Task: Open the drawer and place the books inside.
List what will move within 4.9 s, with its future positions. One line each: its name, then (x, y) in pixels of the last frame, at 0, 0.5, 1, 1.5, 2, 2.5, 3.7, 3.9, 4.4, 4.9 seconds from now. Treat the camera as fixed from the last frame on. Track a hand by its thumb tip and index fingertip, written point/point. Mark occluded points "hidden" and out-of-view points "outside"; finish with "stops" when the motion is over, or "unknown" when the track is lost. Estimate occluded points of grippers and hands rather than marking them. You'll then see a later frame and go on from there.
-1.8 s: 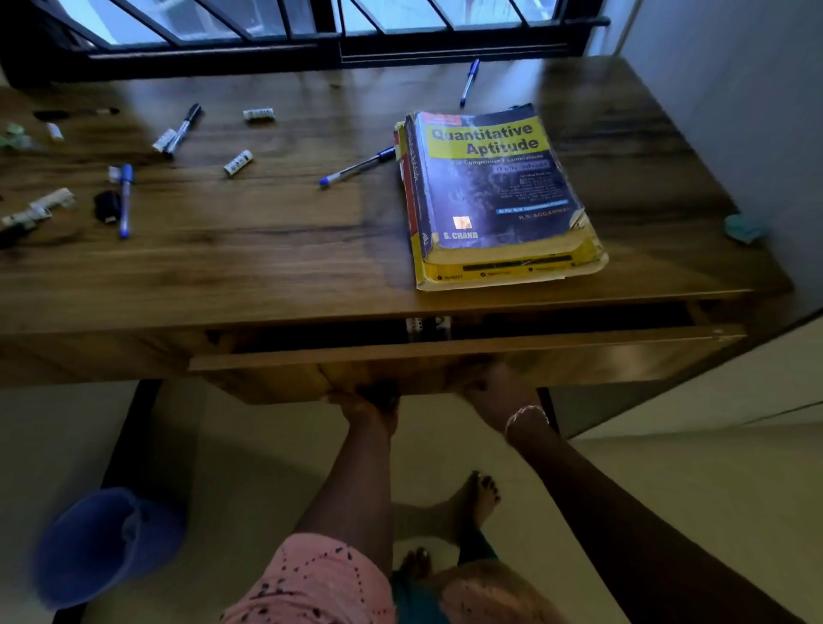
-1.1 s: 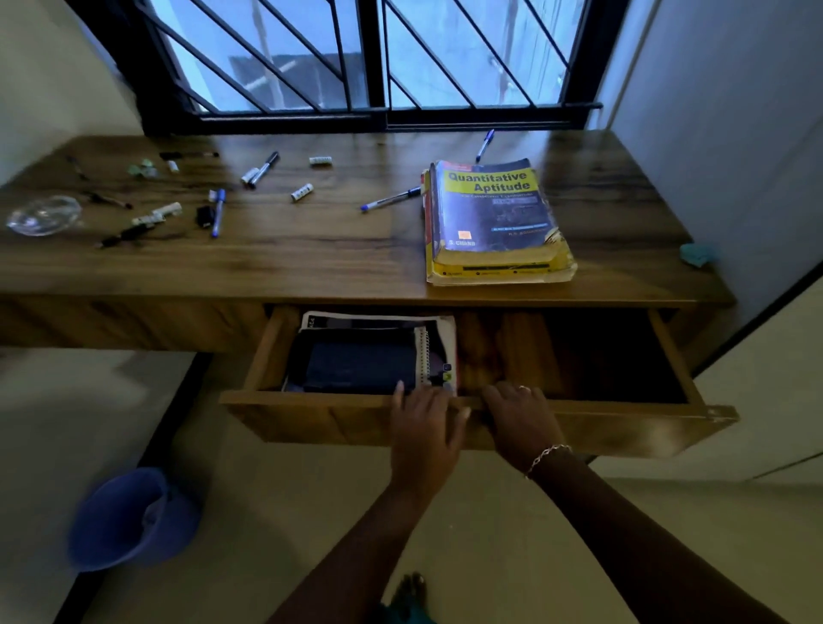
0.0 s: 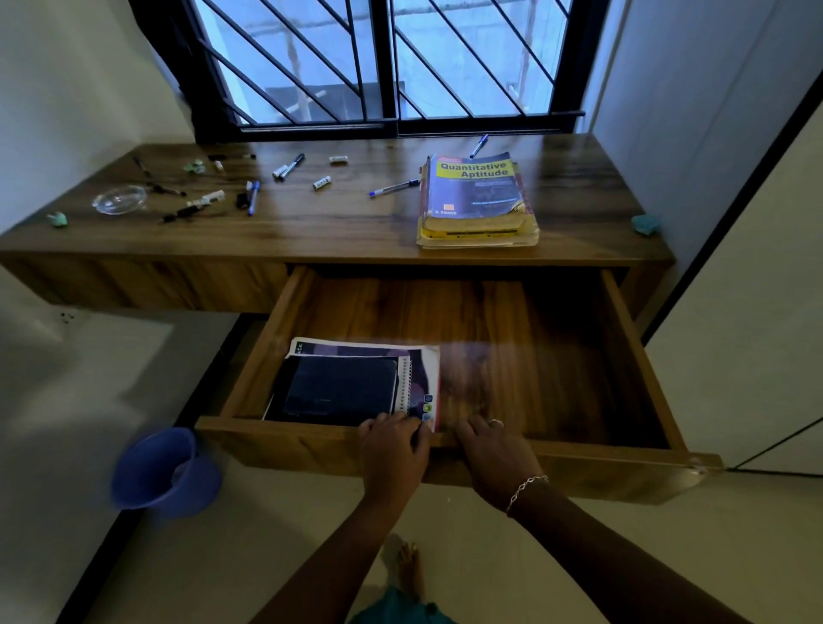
stack of books with purple and yellow cover: (476, 199) (476, 199) (476, 199) (473, 203) (478, 204) (494, 187) (544, 368) (538, 365) (540, 361) (538, 279)
left hand: (428, 422)/(423, 436) (426, 395)/(423, 404) (421, 259)/(421, 269) (423, 199)/(423, 224) (451, 203)/(447, 212) (457, 201)/(451, 182) (507, 383)/(494, 375) (512, 374)/(490, 364) (517, 383)/(470, 356) (466, 395)/(434, 362)
right hand: (454, 446)/(453, 418) (446, 436)/(456, 421) (503, 266)/(506, 276) (524, 202)/(531, 229) (505, 196)/(527, 225) (527, 200)/(525, 213) (575, 379)/(584, 376) (581, 385)/(597, 372) (553, 397)/(583, 363) (455, 442)/(469, 411)

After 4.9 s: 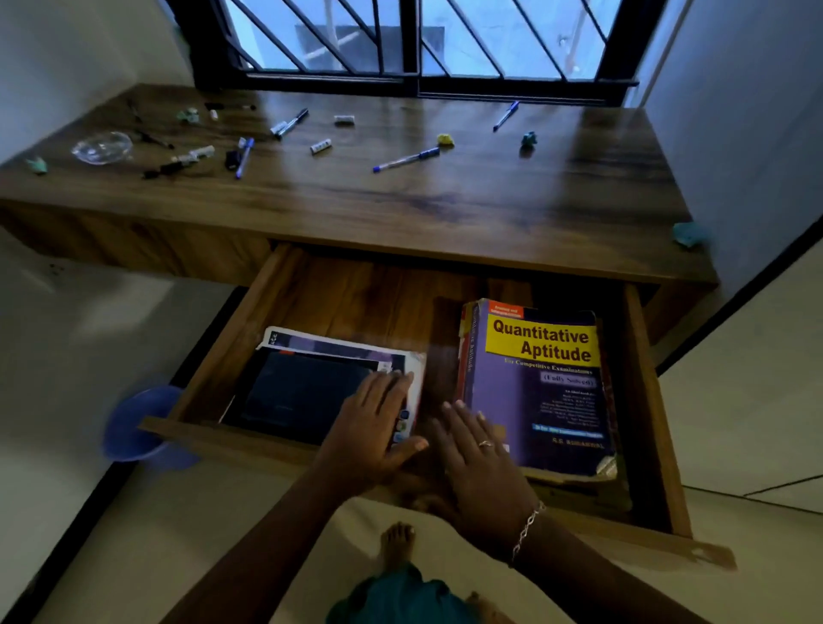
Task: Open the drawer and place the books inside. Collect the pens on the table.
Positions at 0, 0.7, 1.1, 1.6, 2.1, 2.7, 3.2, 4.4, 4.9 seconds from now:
wooden desk drawer: (437, 401) (448, 361) (454, 321) (457, 302) (432, 294) (432, 294) (432, 294) hidden hidden
blue-capped pen: (505, 116) (505, 116) (505, 116) (505, 116) (505, 116) (505, 116) (505, 116) (496, 113) (391, 113)
blue-capped pen: (406, 160) (406, 160) (406, 160) (406, 160) (406, 160) (406, 160) (406, 160) (411, 151) (386, 132)
left hand: (435, 433)/(410, 380) (450, 387)/(430, 319) (437, 313)/(418, 242) (430, 274)/(427, 239) (431, 287)/(430, 244) (414, 250)/(415, 217) (400, 194)/(406, 166) (403, 159)/(397, 160) (386, 137)/(388, 147)
right hand: (417, 483)/(443, 439) (433, 392)/(452, 336) (448, 316)/(472, 249) (464, 282)/(477, 242) (457, 280)/(467, 225) (426, 235)/(466, 212) (421, 176)/(445, 166) (500, 104)/(510, 101) (389, 119)/(380, 112)

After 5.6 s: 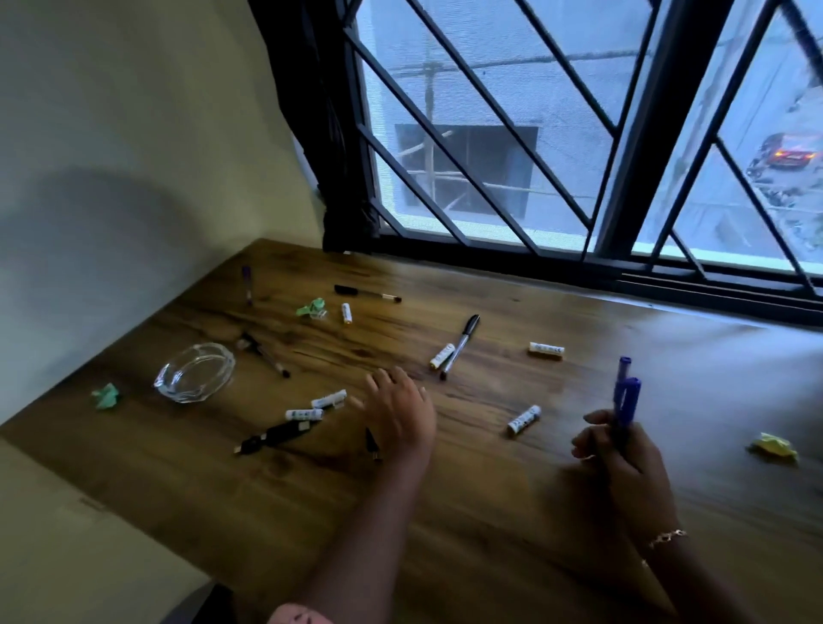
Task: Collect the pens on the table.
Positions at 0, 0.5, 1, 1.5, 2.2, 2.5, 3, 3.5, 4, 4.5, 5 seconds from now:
blue-capped pen: (621, 418) (550, 407) (576, 395) (675, 434) outside outside outside stops
blue-capped pen: (619, 399) (546, 395) (583, 386) (660, 421) outside outside outside stops
blue-capped pen: (416, 402) (431, 379) (562, 401) (680, 440) outside outside outside stops
black-capped pen: (459, 346) (459, 346) (459, 346) (459, 346) (459, 346) (459, 346) (459, 346) (459, 346) (465, 334) (370, 286) (365, 274)
black-capped pen: (368, 293) (368, 293) (368, 293) (368, 293) (368, 293) (368, 293) (368, 293) (368, 293) (368, 293) (360, 292) (354, 273)
left hand: (418, 387)/(393, 379) (434, 370)/(424, 357) (494, 347)/(488, 349) (478, 335)/(468, 330) (540, 354)/(524, 336) (575, 371)/(556, 350) (519, 360)/(498, 335) (407, 332)/(389, 318) (346, 301)/(340, 291) (264, 319)/(253, 324) (265, 318)/(252, 322)
right hand: (595, 431)/(582, 419) (531, 415)/(513, 399) (555, 408)/(541, 395) (643, 441)/(631, 423) outside outside (678, 414)/(730, 413) (460, 334)/(487, 311) (460, 320)/(466, 310) (360, 292)/(367, 281) (357, 278)/(359, 275)

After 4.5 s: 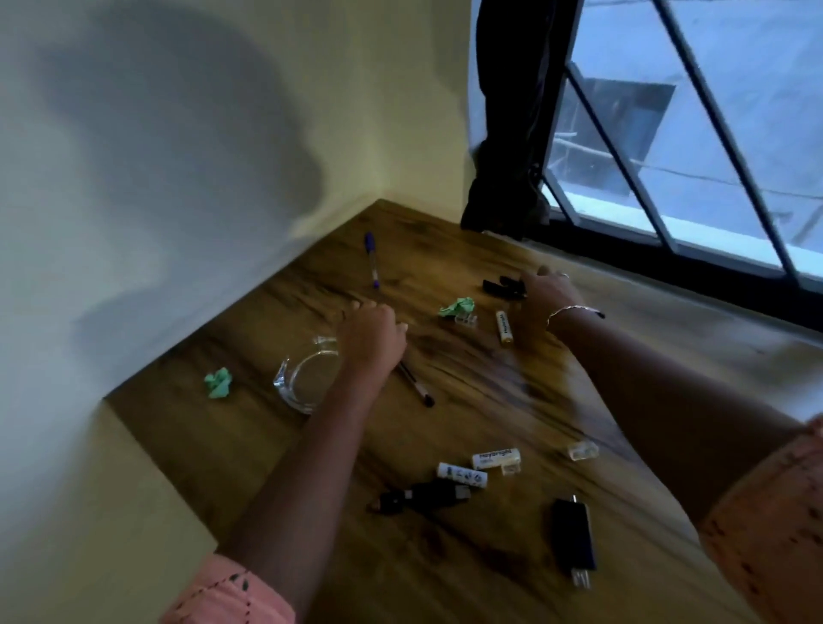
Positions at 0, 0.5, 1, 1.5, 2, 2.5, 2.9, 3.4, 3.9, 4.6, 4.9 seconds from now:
blue-capped pen: (372, 260) (372, 260) (406, 241) (446, 219) outside outside outside outside outside stops
black-capped pen: (534, 291) (542, 278) (539, 324) (574, 325) outside outside outside outside outside outside outside
black-capped pen: (517, 295) (524, 274) (526, 301) (563, 298) outside outside outside outside outside outside outside
black-capped pen: (406, 372) (400, 347) (380, 244) (431, 233) outside outside outside outside outside outside outside
left hand: (402, 316)/(385, 318) (405, 317)/(386, 317) (393, 256)/(371, 246) (448, 242)/(443, 245) outside outside outside outside outside outside unknown
right hand: (519, 296)/(526, 280) (527, 281)/(528, 275) (521, 302)/(509, 292) (563, 301)/(552, 287) outside outside outside outside outside outside outside

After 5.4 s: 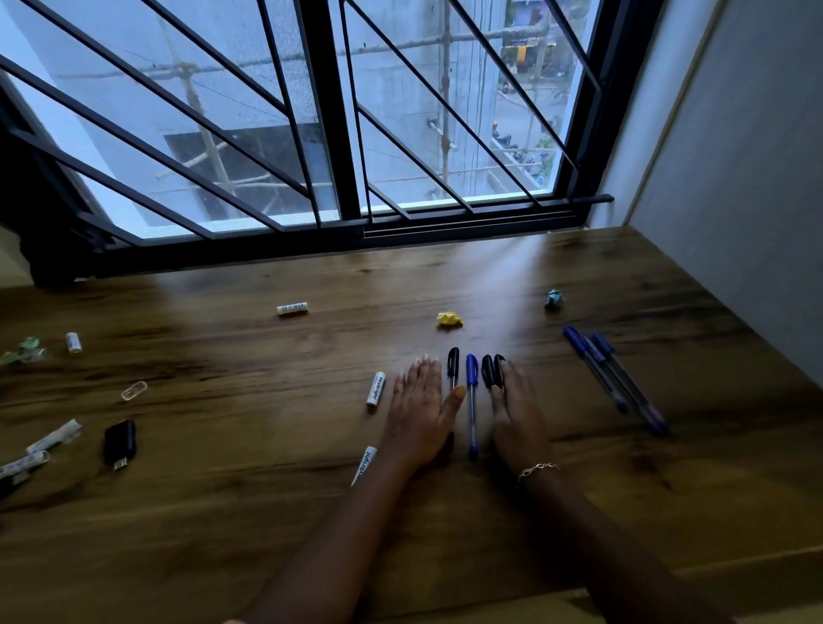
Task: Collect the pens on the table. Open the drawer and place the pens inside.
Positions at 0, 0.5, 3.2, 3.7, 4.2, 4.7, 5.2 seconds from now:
wooden desk drawer: hidden hidden hidden (535, 534) (538, 578) outside outside

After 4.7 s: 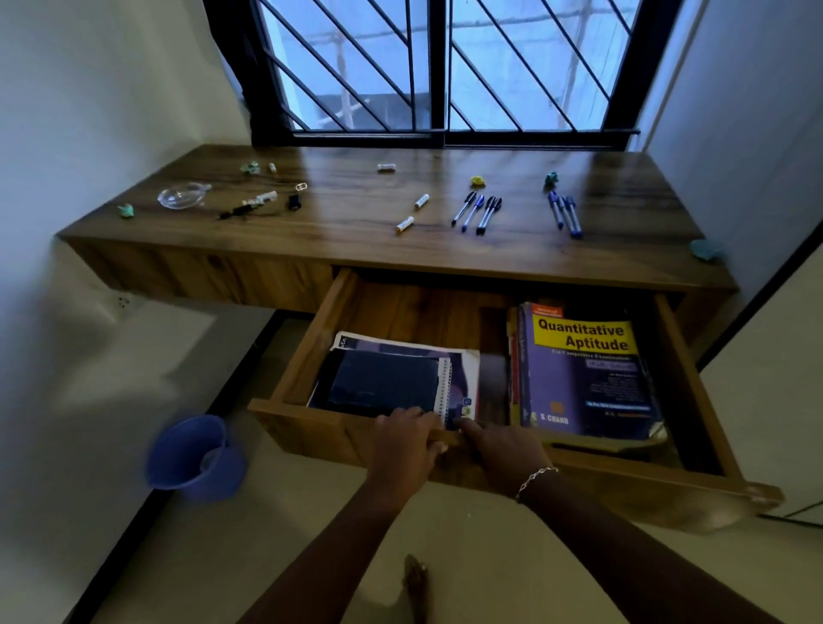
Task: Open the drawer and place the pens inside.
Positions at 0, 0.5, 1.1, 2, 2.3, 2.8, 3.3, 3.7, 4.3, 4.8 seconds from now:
wooden desk drawer: (499, 392) (499, 402) (494, 426) (488, 385) stops
black-capped pen: (490, 216) (490, 216) (490, 216) (490, 216) (490, 216) (490, 216) (489, 217) (490, 217) (498, 222) (480, 232)
black-capped pen: (484, 215) (484, 215) (484, 215) (484, 215) (484, 215) (484, 215) (482, 215) (482, 215) (488, 221) (474, 228)
black-capped pen: (463, 208) (463, 208) (463, 208) (463, 208) (463, 208) (463, 208) (464, 208) (466, 213) (473, 219) (459, 227)
left hand: (446, 431)/(444, 408) (450, 462)/(440, 446) (447, 505)/(435, 488) (456, 403)/(446, 394) (437, 301)/(433, 288) (449, 273)/(434, 235) (445, 303)/(431, 276) (442, 310)/(433, 254) (445, 296)/(431, 242) (448, 287)/(432, 245)
right hand: (462, 449)/(450, 410) (459, 479)/(446, 439) (460, 521)/(441, 476) (435, 447)/(450, 397) (467, 330)/(477, 303) (465, 232)/(477, 210) (445, 224)/(453, 212) (455, 225)/(469, 207) (476, 228)/(496, 208) (475, 228)/(476, 225)

